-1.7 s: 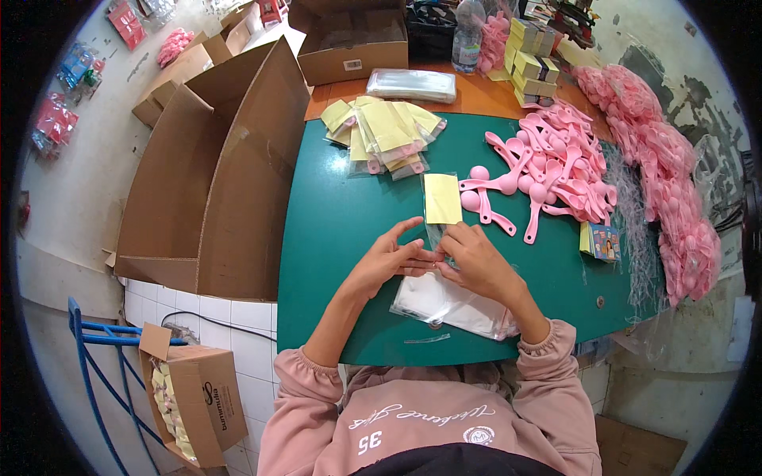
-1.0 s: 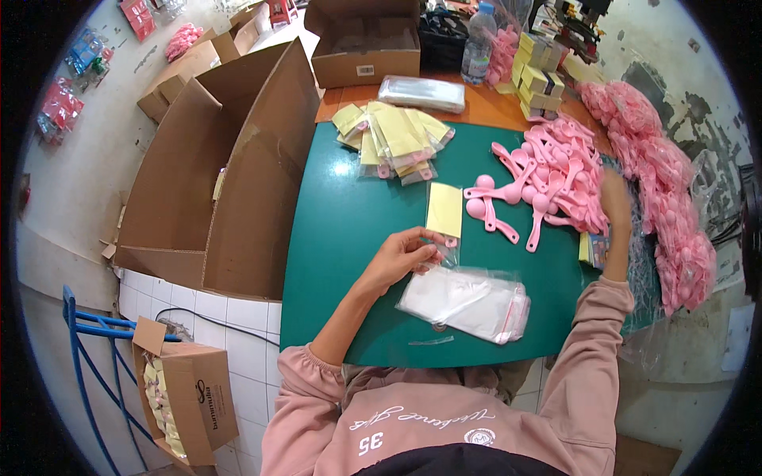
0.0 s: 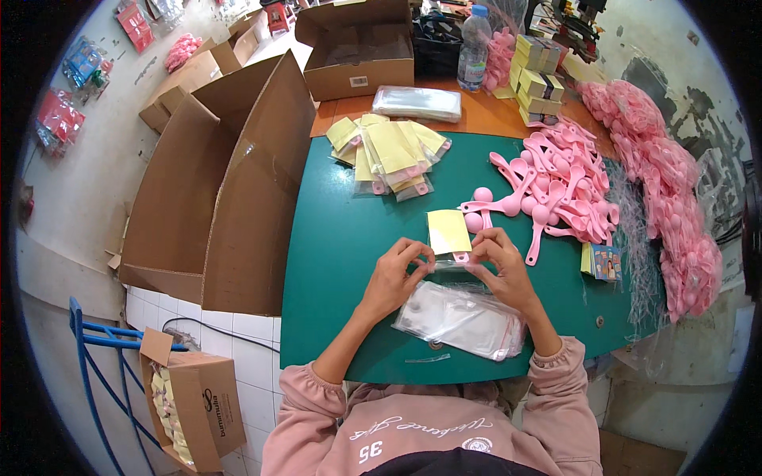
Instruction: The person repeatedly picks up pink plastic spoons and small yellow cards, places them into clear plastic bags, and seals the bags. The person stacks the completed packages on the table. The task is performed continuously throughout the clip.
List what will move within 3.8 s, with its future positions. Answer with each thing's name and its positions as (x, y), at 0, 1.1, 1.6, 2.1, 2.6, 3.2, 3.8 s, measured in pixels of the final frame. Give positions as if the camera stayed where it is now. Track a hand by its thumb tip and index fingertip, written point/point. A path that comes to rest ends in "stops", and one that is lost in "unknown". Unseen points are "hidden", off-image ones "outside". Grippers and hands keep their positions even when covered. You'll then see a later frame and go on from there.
clear bag packed with yellow card and pink spoon: (449, 237) (442, 238) (377, 226) stops
pink plastic spoon: (479, 225) (479, 225) (493, 235) (496, 235) (511, 238) (571, 260) (533, 257)
clear plastic bag: hidden hidden (478, 321) (475, 322) (472, 321) (485, 304) (470, 274)
left hand: (431, 267)/(427, 256) (426, 264)/(422, 235) (450, 302)/(437, 284) (460, 321)/(456, 280) (476, 373)/(497, 355) (483, 285)/(483, 279) (479, 263)/(475, 245)
right hand: (471, 267)/(474, 257) (470, 253)/(472, 237) (489, 242)/(498, 224) (486, 233)/(489, 222) (514, 239)/(505, 215) (569, 242)/(573, 227) (549, 237)/(565, 223)

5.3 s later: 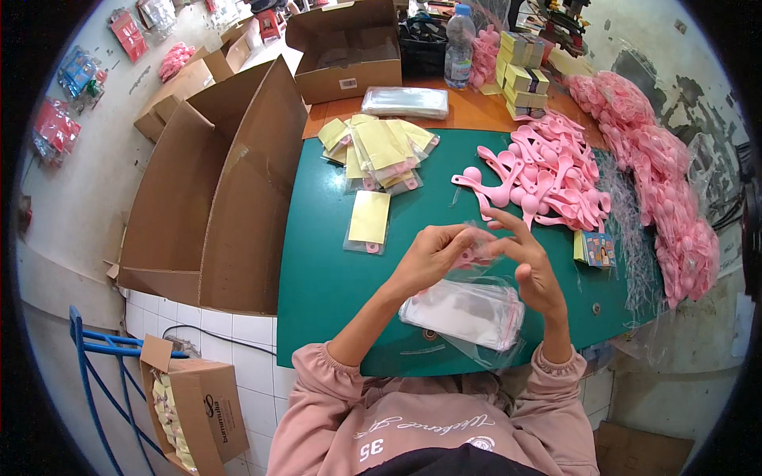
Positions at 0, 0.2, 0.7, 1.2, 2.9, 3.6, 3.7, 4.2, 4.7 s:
pink plastic spoon: (468, 256) (433, 269) (432, 273) (436, 277) (463, 233) (447, 239) (445, 240) (436, 243) (443, 245)
clear plastic bag: (464, 256) (458, 250) (458, 257) (458, 264) (466, 228) (435, 222) (436, 224) (425, 225) (431, 230)
yellow card with printed front: (598, 249) (589, 244) (567, 233) (507, 245) (467, 220) (435, 210) (436, 214) (424, 216) (430, 221)
left hand: (472, 230)/(486, 244) (459, 222)/(478, 232) (465, 233)/(476, 245) (467, 235)/(477, 251) (435, 236)/(435, 216) (431, 271)/(421, 219) (434, 274)/(423, 220) (419, 255)/(429, 222) (433, 261)/(446, 254)
right hand: (534, 266)/(491, 243) (589, 222)/(584, 214) (587, 222)/(593, 220) (531, 226)/(537, 220) (492, 227)/(501, 225) (437, 269)/(438, 254) (436, 274)/(438, 260) (464, 289)/(467, 280) (466, 276)/(461, 245)

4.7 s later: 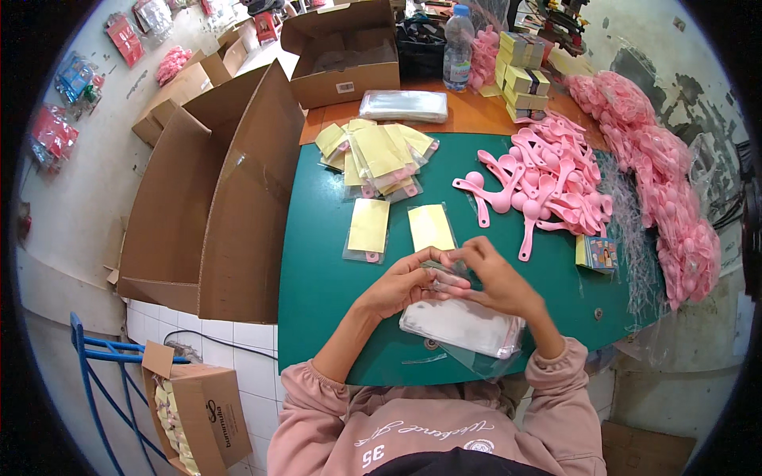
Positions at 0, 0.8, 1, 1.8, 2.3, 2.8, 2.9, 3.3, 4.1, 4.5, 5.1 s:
pink plastic spoon: (445, 253) (457, 257) (456, 259) (402, 247) (368, 239) stops
clear plastic bag: (432, 237) (441, 237) (440, 238) (388, 218) stops
yellow card with printed front: (431, 227) (440, 231) (439, 233) (391, 210) stops
pink plastic spoon: (485, 194) (485, 194) (485, 194) (477, 187) (510, 194) (513, 227) (515, 226) (510, 218) (465, 261) (446, 245) (448, 255)
clear plastic bag: hidden hidden hidden hidden (471, 318) (470, 297) (466, 280) (453, 259) (467, 260) (463, 231) (464, 244)
yellow card with printed front: (600, 253) (600, 253) (600, 253) (600, 253) (600, 253) (600, 253) (600, 253) (600, 253) (600, 253) (600, 252) (521, 228)
left hand: (435, 269)/(448, 261) (436, 274)/(429, 266) (432, 268)/(423, 262) (373, 228)/(377, 206) (469, 294)/(475, 276) (465, 280)/(466, 272) (464, 273)/(465, 264) (460, 243)/(454, 227) (483, 226)/(487, 243) (466, 185)/(487, 201) (478, 208)/(489, 220)
right hand: (468, 283)/(463, 251) (467, 254)/(468, 255) (464, 253)/(467, 253) (474, 191)/(474, 180) (515, 181)/(513, 172) (537, 198)/(530, 193) (539, 199)/(534, 195) (543, 200)/(541, 192) (529, 239)/(503, 225) (617, 250)/(624, 251) (556, 214)/(561, 204)

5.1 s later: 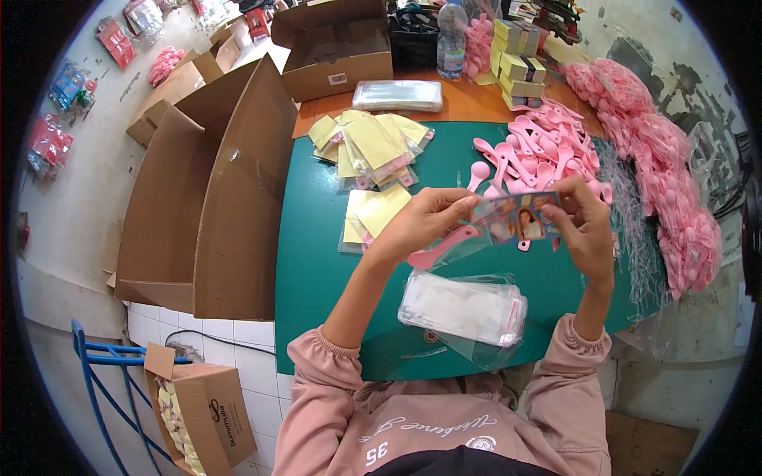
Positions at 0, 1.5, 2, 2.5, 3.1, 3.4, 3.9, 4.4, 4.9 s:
pink plastic spoon: (442, 248) (419, 265) (448, 259) (455, 234) (458, 227) (470, 205) (457, 229) (452, 216) (450, 220)
clear plastic bag: (458, 236) (441, 254) (458, 247) (461, 225) (462, 217) (477, 200) (445, 217) (441, 203) (442, 204)
yellow card with printed front: (518, 218) (466, 248) (468, 238) (455, 217) (453, 210) (470, 189) (439, 203) (440, 187) (441, 194)
left hand: (473, 198)/(484, 210) (466, 224)/(463, 228) (456, 230)/(443, 210) (429, 221)/(428, 210) (427, 216)/(427, 205) (429, 217)/(419, 197) (432, 232)/(433, 209) (428, 239)/(419, 210) (432, 244)/(427, 205)
right hand: (554, 202)/(558, 192) (490, 231)/(499, 227) (474, 241)/(482, 231) (478, 222)/(480, 222) (486, 216)/(480, 208) (489, 207)/(488, 195) (466, 224)/(462, 205) (465, 226)/(464, 209) (439, 258)/(443, 246)

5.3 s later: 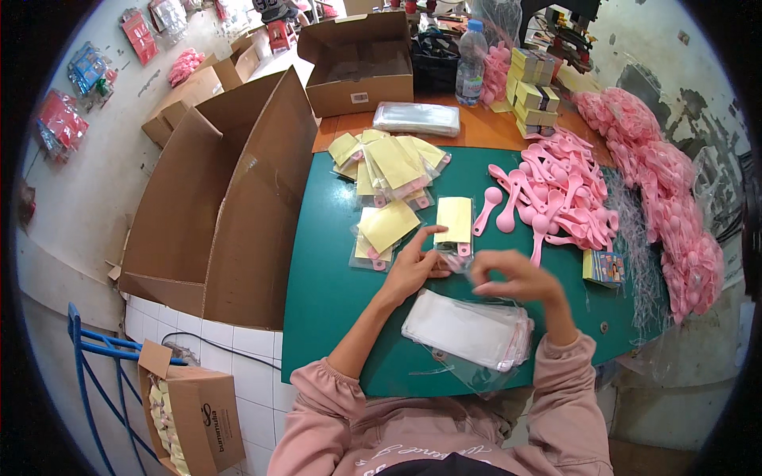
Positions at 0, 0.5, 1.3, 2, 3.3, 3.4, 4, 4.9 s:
pink plastic spoon: (463, 246) (467, 243) (469, 252) (424, 230) hidden hidden hidden hidden
clear plastic bag: (454, 231) (457, 227) (457, 230) (421, 201) stops
yellow card with printed front: (454, 220) (455, 217) (456, 223) (422, 194) (428, 200) stops
pink plastic spoon: (487, 208) (487, 208) (487, 208) (492, 209) (513, 224) (511, 225) (513, 219) (445, 264)
clear plastic bag: hidden hidden hidden (469, 329) (452, 264) (448, 263) (453, 261) (458, 241)
left hand: (436, 256)/(445, 235) (438, 249)/(452, 251) (447, 258)/(440, 254) (420, 234)/(417, 210) (465, 237)/(458, 224) (464, 236)/(457, 225) (465, 234)/(462, 225) (459, 218)/(477, 234)
right hand: (481, 281)/(484, 273) (476, 260)/(476, 243) (476, 248)/(481, 248) (494, 235)/(482, 220) (542, 211)/(529, 206) (544, 211)/(530, 206) (547, 213)/(534, 205) (550, 231)/(530, 218)

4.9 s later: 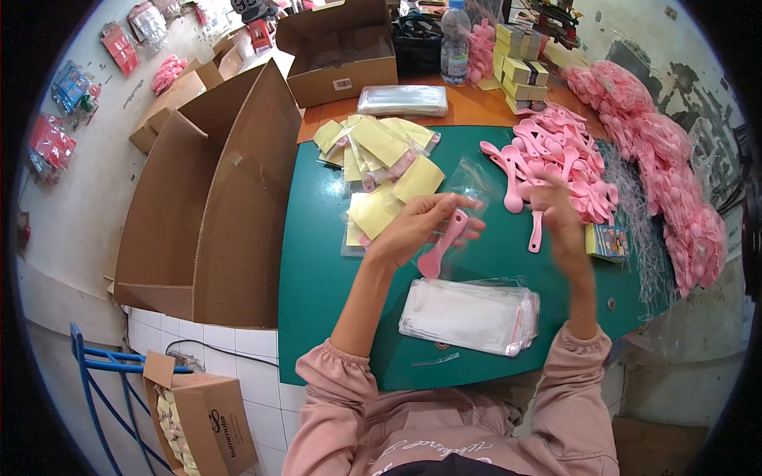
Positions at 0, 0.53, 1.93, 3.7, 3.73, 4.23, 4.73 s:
pink plastic spoon: (443, 244) (441, 243) (445, 258) hidden hidden hidden (474, 221)
clear plastic bag: (456, 220) (465, 230) (464, 250) (466, 200) stops
yellow card with printed front: (610, 240) (614, 239) (499, 238) (466, 189) stops
left hand: (455, 196)/(475, 212) (471, 202)/(479, 215) (489, 236)/(486, 230) (446, 230)/(451, 224) (446, 230)/(451, 223) (448, 228)/(447, 210) (450, 233)/(447, 210)
right hand: (553, 204)/(530, 192) (634, 225)/(642, 227) (500, 238)/(500, 224) (467, 246)/(468, 232) (466, 247)/(468, 234) (464, 252)/(468, 239) (473, 259)/(477, 251)

